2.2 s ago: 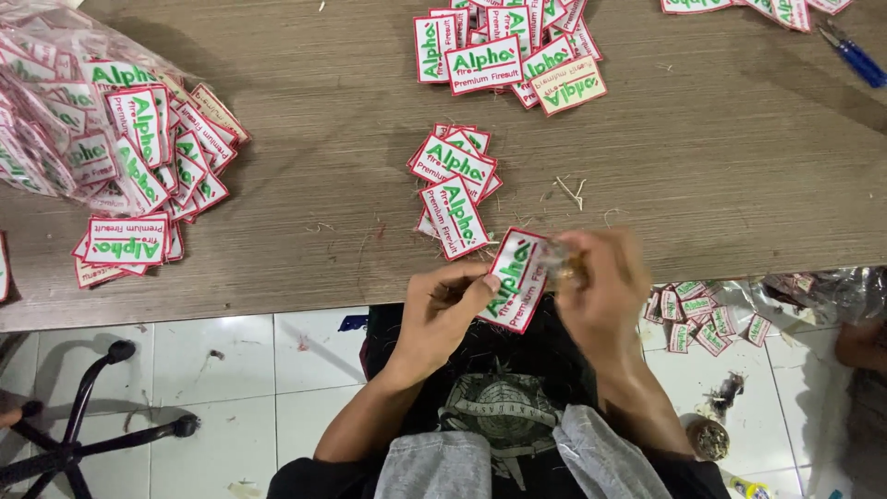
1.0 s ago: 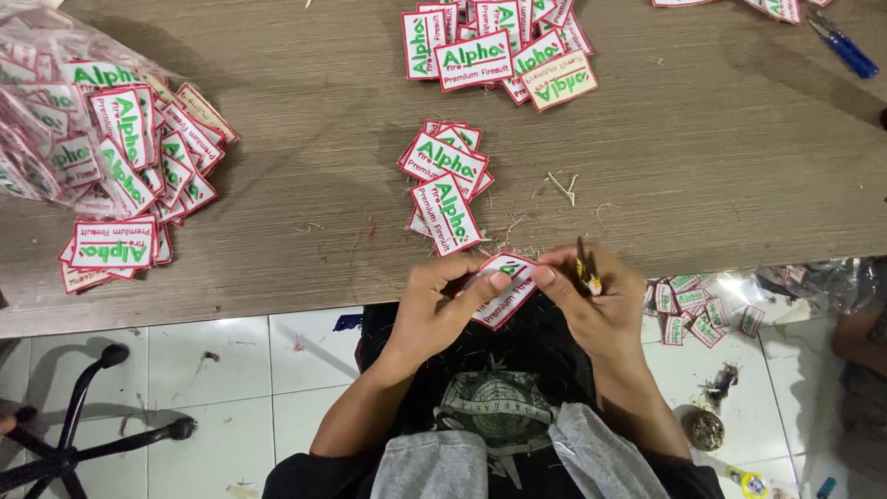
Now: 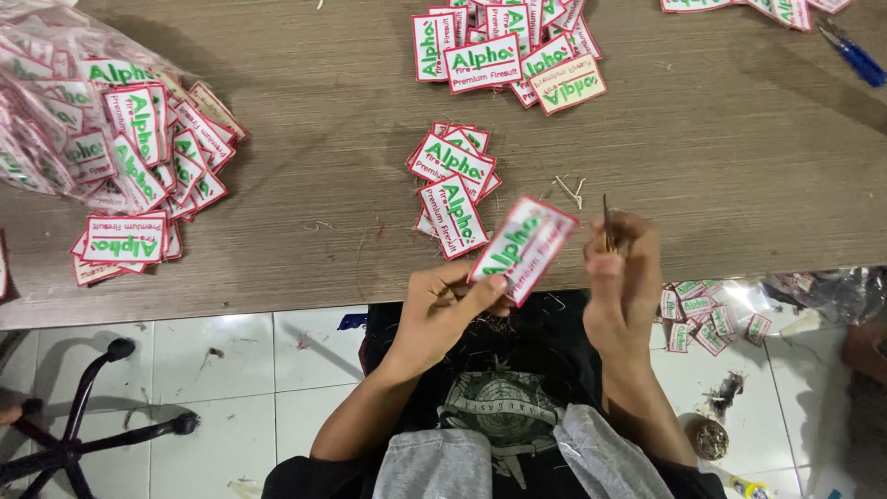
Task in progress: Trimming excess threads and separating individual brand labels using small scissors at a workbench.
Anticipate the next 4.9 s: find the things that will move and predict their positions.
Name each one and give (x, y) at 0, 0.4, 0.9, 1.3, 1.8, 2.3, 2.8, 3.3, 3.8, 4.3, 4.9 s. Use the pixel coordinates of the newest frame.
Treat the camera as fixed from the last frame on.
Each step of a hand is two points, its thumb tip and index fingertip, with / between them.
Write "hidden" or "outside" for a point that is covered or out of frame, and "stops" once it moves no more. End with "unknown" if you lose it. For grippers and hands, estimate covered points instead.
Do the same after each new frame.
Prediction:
yellow-handled thread snips: (607, 233) (547, 279) (550, 277) (534, 280) (532, 281) (586, 243) (605, 209) (618, 198) (517, 194) (494, 218) (509, 231)
red-bordered Alpha label: (523, 251) (505, 233) (509, 234) (506, 240) (512, 244) (498, 264) (496, 224) (487, 218) (444, 214) (433, 216) (440, 222)
left hand: (506, 282)/(514, 280) (491, 269)/(496, 270) (501, 267)/(506, 259) (501, 270)/(508, 266) (494, 278)/(499, 272) (507, 289)/(514, 261) (451, 242)/(448, 229) (461, 284)/(445, 183) (448, 219)/(439, 189) (440, 222)/(437, 192) (447, 222)/(445, 198)
right hand: (610, 253)/(596, 227) (526, 279)/(550, 265) (529, 282)/(552, 265) (531, 292)/(546, 279) (525, 290)/(545, 278) (545, 236)/(546, 239) (555, 206)/(537, 207) (535, 209)/(565, 159) (523, 204)/(514, 198) (480, 221)/(497, 211) (487, 231)/(501, 222)

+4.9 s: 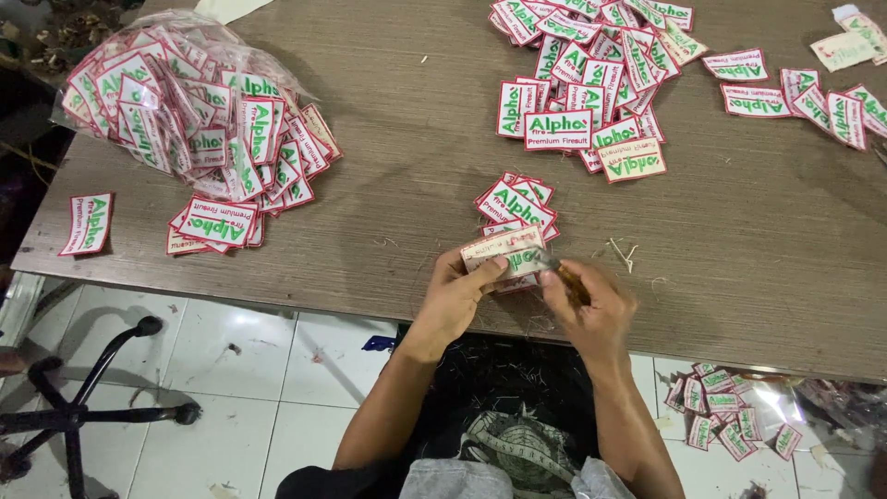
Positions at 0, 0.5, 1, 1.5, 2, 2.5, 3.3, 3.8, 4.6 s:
yellow-handled thread snips: (565, 277) (548, 278) (587, 266) (635, 250) (625, 268) (625, 269) (622, 265) (618, 272) (563, 266)
red-bordered Alpha label: (506, 256) (512, 257) (515, 262) (519, 263) (549, 249) (541, 262) (537, 267) (528, 271) (524, 301)
left hand: (514, 257)/(513, 237) (517, 258)/(512, 246) (514, 262)/(509, 246) (518, 263)/(516, 243) (469, 234)/(483, 235) (488, 253)/(506, 243) (521, 267)/(522, 261) (488, 246)/(512, 242) (526, 278)/(516, 266)
right hand: (544, 274)/(558, 268) (527, 278)/(551, 273) (554, 268)/(581, 250) (614, 241)/(588, 244) (596, 248)/(582, 264) (587, 259)/(596, 251) (595, 253)/(581, 260) (572, 268)/(577, 260) (571, 271)/(555, 276)

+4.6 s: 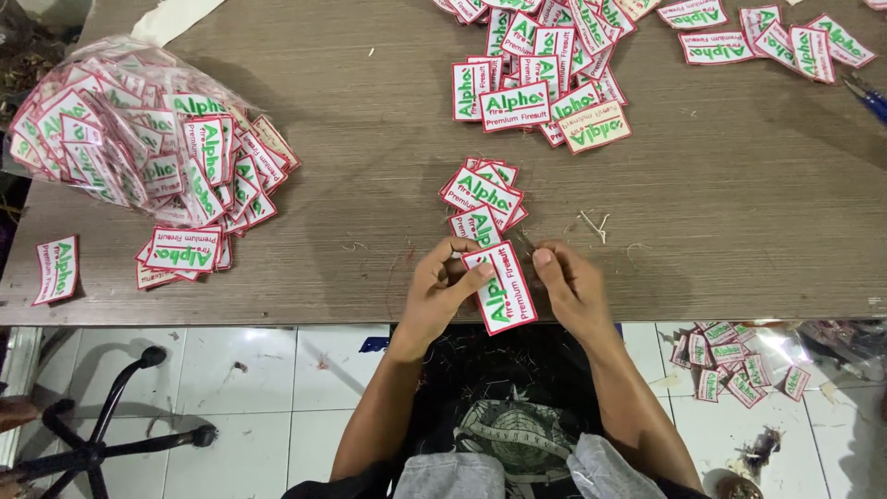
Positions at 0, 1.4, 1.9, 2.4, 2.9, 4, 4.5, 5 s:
yellow-handled thread snips: (531, 248) hidden (548, 273) (540, 189) (527, 162) (543, 164) (590, 131) (579, 138)
red-bordered Alpha label: (500, 287) (505, 284) (506, 272) (585, 91) stops
red-bordered Alpha label: (477, 229) (477, 229) (477, 229) (477, 229) (477, 229) (494, 184) (539, 142) (540, 152)
left hand: (490, 267)/(482, 255) (487, 265)/(480, 256) (482, 257)/(471, 249) (411, 232)/(435, 231) (436, 112)/(444, 119) (458, 137)/(466, 137) (482, 177)/(482, 180) (518, 195)/(516, 199)
right hand: (539, 252)/(524, 259) (538, 255)/(526, 269) (524, 273)/(524, 275) (511, 200)/(522, 195) (530, 167)/(525, 154) (507, 179)/(517, 161) (559, 126)/(564, 134) (552, 133)/(558, 139)

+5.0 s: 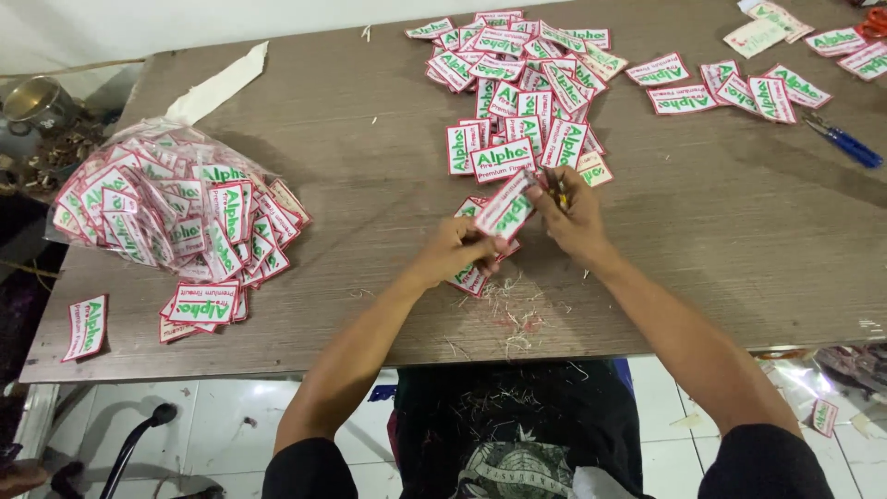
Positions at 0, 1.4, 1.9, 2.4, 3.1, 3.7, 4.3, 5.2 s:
yellow-handled thread snips: (556, 190) (529, 227) (556, 200) (573, 194) (556, 201) (606, 157) (528, 208) (539, 211)
red-bordered Alpha label: (509, 208) (490, 257) (500, 223) (513, 213) (501, 225) (575, 139) (549, 128) (549, 128)
red-bordered Alpha label: (474, 233) (474, 233) (474, 233) (474, 233) (474, 233) (474, 233) (492, 231) (514, 213)
left hand: (505, 242)/(505, 246) (504, 226)/(503, 221) (414, 179)/(431, 206) (421, 196)/(478, 217) (486, 234)/(484, 217) (452, 204)/(443, 194) (478, 213)/(473, 211) (456, 207)/(459, 218)
right hand: (531, 187)/(538, 191) (498, 233)/(506, 235) (529, 199)/(527, 206) (549, 187)/(534, 190) (516, 217)/(514, 202) (583, 140)/(586, 134) (501, 221)/(507, 204) (517, 213)/(519, 222)

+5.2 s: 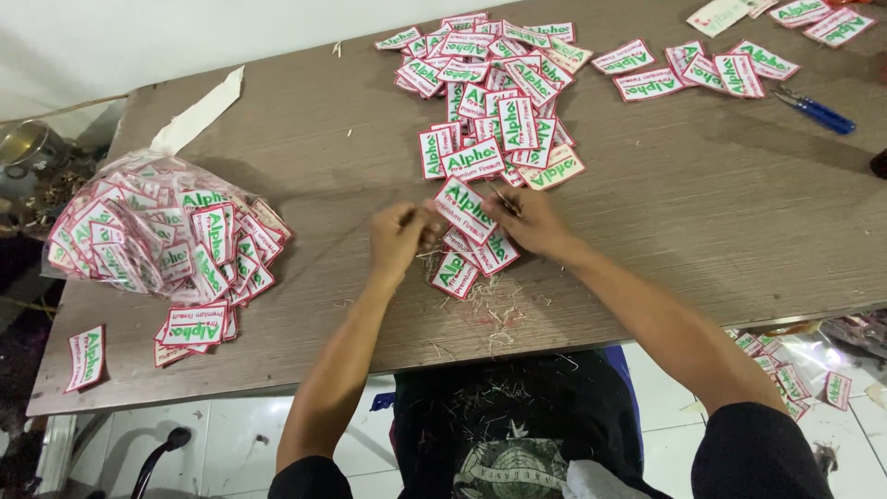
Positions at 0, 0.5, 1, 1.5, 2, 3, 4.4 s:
yellow-handled thread snips: (507, 205) (507, 202) (504, 197) (518, 192) (498, 205) (499, 210) (518, 290)
red-bordered Alpha label: (467, 209) (456, 220) (439, 208) (429, 210) (428, 226) (427, 256) (505, 325)
left hand: (427, 209)/(431, 219) (401, 194)/(428, 216) (449, 221)/(438, 213) (445, 212)/(434, 221) (461, 227)/(452, 225) (416, 203)/(423, 213) (470, 289)/(474, 284)
right hand: (485, 210)/(489, 218) (483, 214)/(487, 220) (471, 213)/(480, 215) (489, 198)/(487, 200) (469, 218)/(469, 206) (466, 227)/(470, 224) (503, 294)/(516, 277)

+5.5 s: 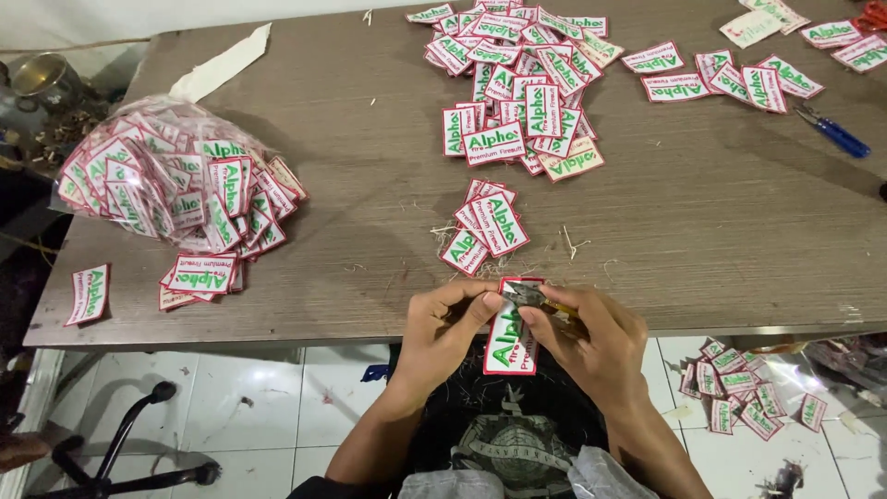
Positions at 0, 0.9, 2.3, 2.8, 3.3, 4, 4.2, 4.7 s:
yellow-handled thread snips: (541, 301) (540, 313) (607, 289) (582, 292) (558, 300) (540, 320) (552, 316) (547, 317)
red-bordered Alpha label: (514, 327) (510, 339) (525, 309) (503, 285) (483, 317) (488, 331) (487, 332) (492, 338)
left hand: (503, 294)/(511, 290) (500, 304)/(507, 304) (471, 289)/(477, 288) (476, 297)/(478, 285) (500, 316)/(489, 295) (501, 330)/(467, 295) stops
right hand: (530, 307)/(546, 290) (532, 313)/(548, 299) (562, 284)/(565, 293) (556, 277)/(547, 270) (580, 304)/(552, 309) (540, 322)/(540, 337) (538, 321)/(538, 337) (540, 317)/(538, 330)

